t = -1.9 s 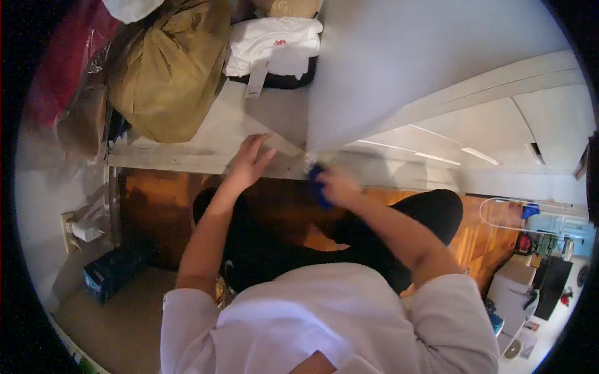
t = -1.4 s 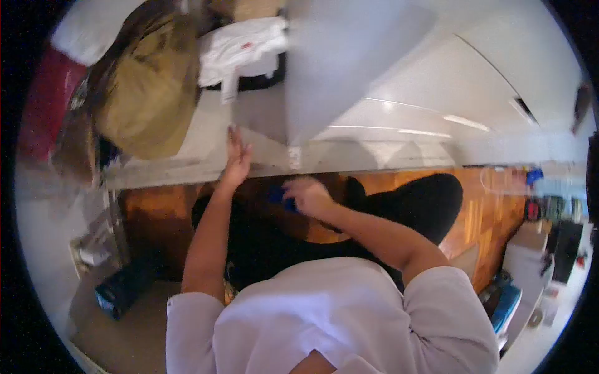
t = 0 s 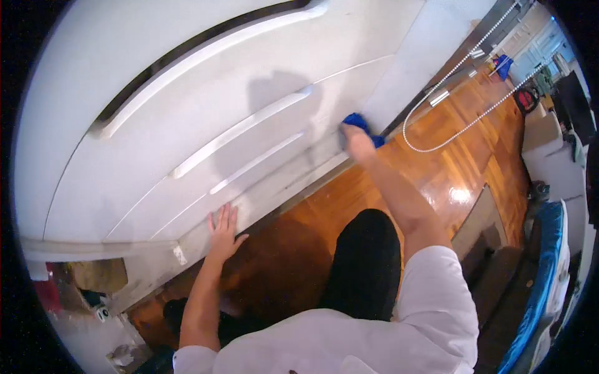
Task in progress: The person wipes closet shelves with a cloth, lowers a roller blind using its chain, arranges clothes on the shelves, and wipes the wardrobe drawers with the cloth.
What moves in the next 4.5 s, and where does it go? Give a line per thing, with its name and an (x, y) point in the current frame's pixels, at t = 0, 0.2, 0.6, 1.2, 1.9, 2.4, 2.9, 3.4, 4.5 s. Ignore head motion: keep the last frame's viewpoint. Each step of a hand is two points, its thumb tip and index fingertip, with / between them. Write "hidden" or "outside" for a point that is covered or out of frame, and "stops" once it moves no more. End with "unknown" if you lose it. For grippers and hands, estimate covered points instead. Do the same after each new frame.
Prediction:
blue cleaning cloth: (361, 129) (355, 140) (382, 203) hidden hidden hidden hidden hidden hidden
left hand: (246, 236)/(233, 208) (246, 235)/(233, 208) (386, 208)/(361, 201) unknown
right hand: (353, 141)/(347, 128) (357, 144)/(355, 133) (449, 197)/(433, 168) unknown

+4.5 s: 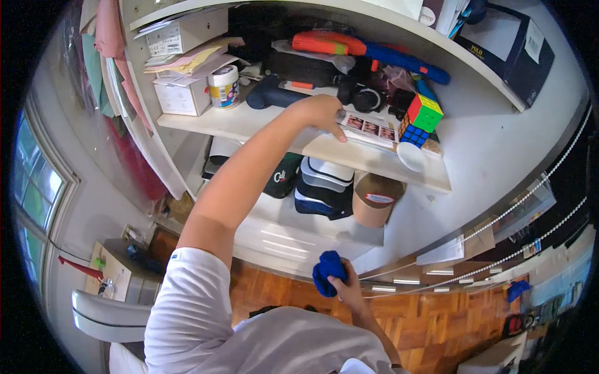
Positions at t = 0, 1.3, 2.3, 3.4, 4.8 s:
blue cleaning cloth: (328, 273) (276, 217) (474, 157) hidden hidden
left hand: (340, 144)/(338, 112) (227, 171)/(231, 171) (368, 166)/(371, 133) unknown
right hand: (329, 277)/(336, 260) (278, 222)/(275, 208) (473, 166)/(481, 160) unknown

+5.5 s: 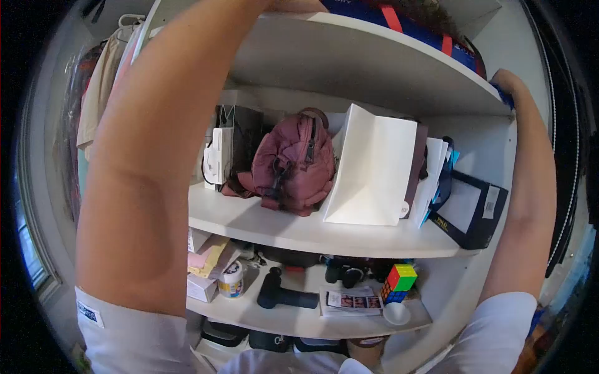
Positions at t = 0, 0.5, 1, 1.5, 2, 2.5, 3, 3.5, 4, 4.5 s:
blue cleaning cloth: (503, 95) (411, 34) (284, 8) (260, 8) (242, 8) (228, 9) (224, 11) (224, 6) (197, 17) (395, 42)
left hand: (344, 26)/(322, 32) (335, 11)/(326, 17) (197, 5)/outside (158, 19)/outside (158, 24)/outside (161, 22)/(160, 1) (156, 26)/outside (163, 15)/(166, 3) (168, 25)/(177, 18) (177, 22)/(175, 25)
right hand: (487, 83)/(492, 87) (377, 22)/(381, 36) (243, 11)/(254, 20) (196, 25)/(208, 27) (184, 32)/(199, 31) (203, 25)/(216, 27) (203, 19)/(209, 20) (198, 8)/(201, 5) (160, 6)/(174, 17) (393, 26)/(401, 30)

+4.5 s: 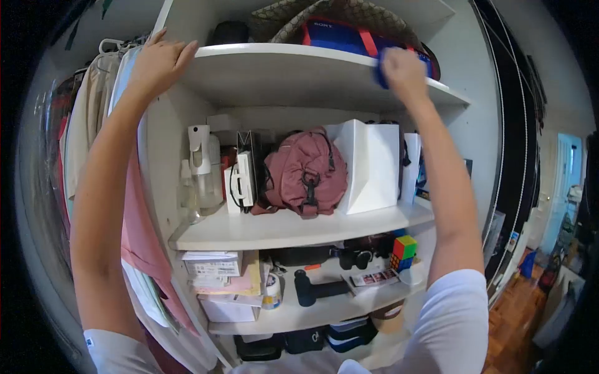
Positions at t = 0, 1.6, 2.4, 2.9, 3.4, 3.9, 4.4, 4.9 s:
blue cleaning cloth: (385, 69) hidden (294, 247) (509, 274) (514, 320) (494, 338) (511, 300) (486, 269)
left hand: (193, 48)/(183, 51) (215, 106)/(202, 67) (215, 270)/(216, 240) (361, 324)/(361, 294) (507, 329)/(504, 304) (485, 340)/(488, 334) (490, 319)/(488, 322) (484, 303)/(479, 301)
right hand: (385, 58)/(387, 58) (421, 81)/(419, 74) (311, 222)/(305, 211) (506, 274)/(514, 267) (517, 318)/(510, 312) (497, 340)/(495, 336) (515, 303)/(512, 297) (485, 280)/(480, 265)

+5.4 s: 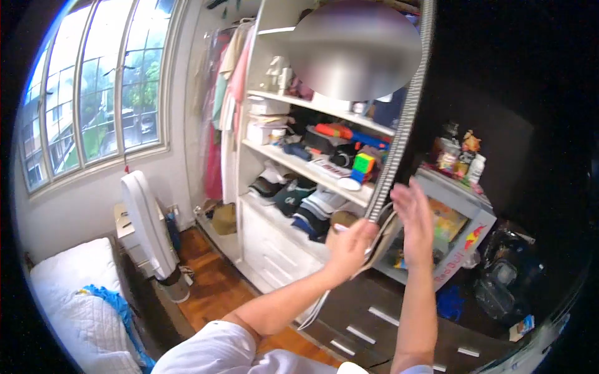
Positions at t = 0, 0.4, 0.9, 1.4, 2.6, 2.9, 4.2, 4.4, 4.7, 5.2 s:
white beaded blind chain: (379, 206) (379, 196) (373, 192) (409, 192) (386, 216) (332, 239) (349, 255) (342, 261) (344, 257) (335, 272)
left hand: (369, 226)/(370, 234) (319, 240)/(321, 253) (251, 221)/(253, 248) (253, 162)/(252, 140) (292, 221)/(322, 227) (284, 256)/(290, 271) (282, 306)/(281, 316) (281, 309)/(283, 315) (277, 252)/(298, 257) (287, 295)/(286, 304)
right hand: (414, 202)/(411, 182) (362, 170)/(336, 184) (387, 151)/(410, 140) (372, 201)/(355, 210) (269, 300)/(267, 303) (300, 303)/(301, 288) (303, 265)/(301, 247) (296, 266)/(287, 269) (271, 303)/(266, 306) (302, 278)/(301, 266)

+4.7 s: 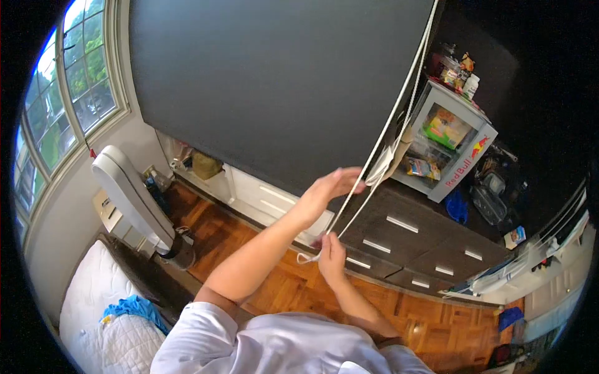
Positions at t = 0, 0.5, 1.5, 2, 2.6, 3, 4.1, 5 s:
white beaded blind chain: (374, 168) (370, 186) (389, 174) (373, 177) (363, 173) (375, 157) (389, 150) (389, 150)
left hand: (341, 175)/(358, 175) (346, 220)/(345, 230) (382, 183)/(382, 193) (352, 216)/(354, 223) (357, 163)/(364, 169) (399, 152)/(402, 157) (314, 301)/(317, 298) (343, 284)/(342, 285)
right hand: (325, 235)/(318, 241) (363, 198)/(350, 185) (340, 236)/(337, 234) (373, 184)/(359, 178) (370, 188)/(362, 187) (377, 183)/(369, 184) (431, 238)/(436, 233) (466, 219)/(466, 217)

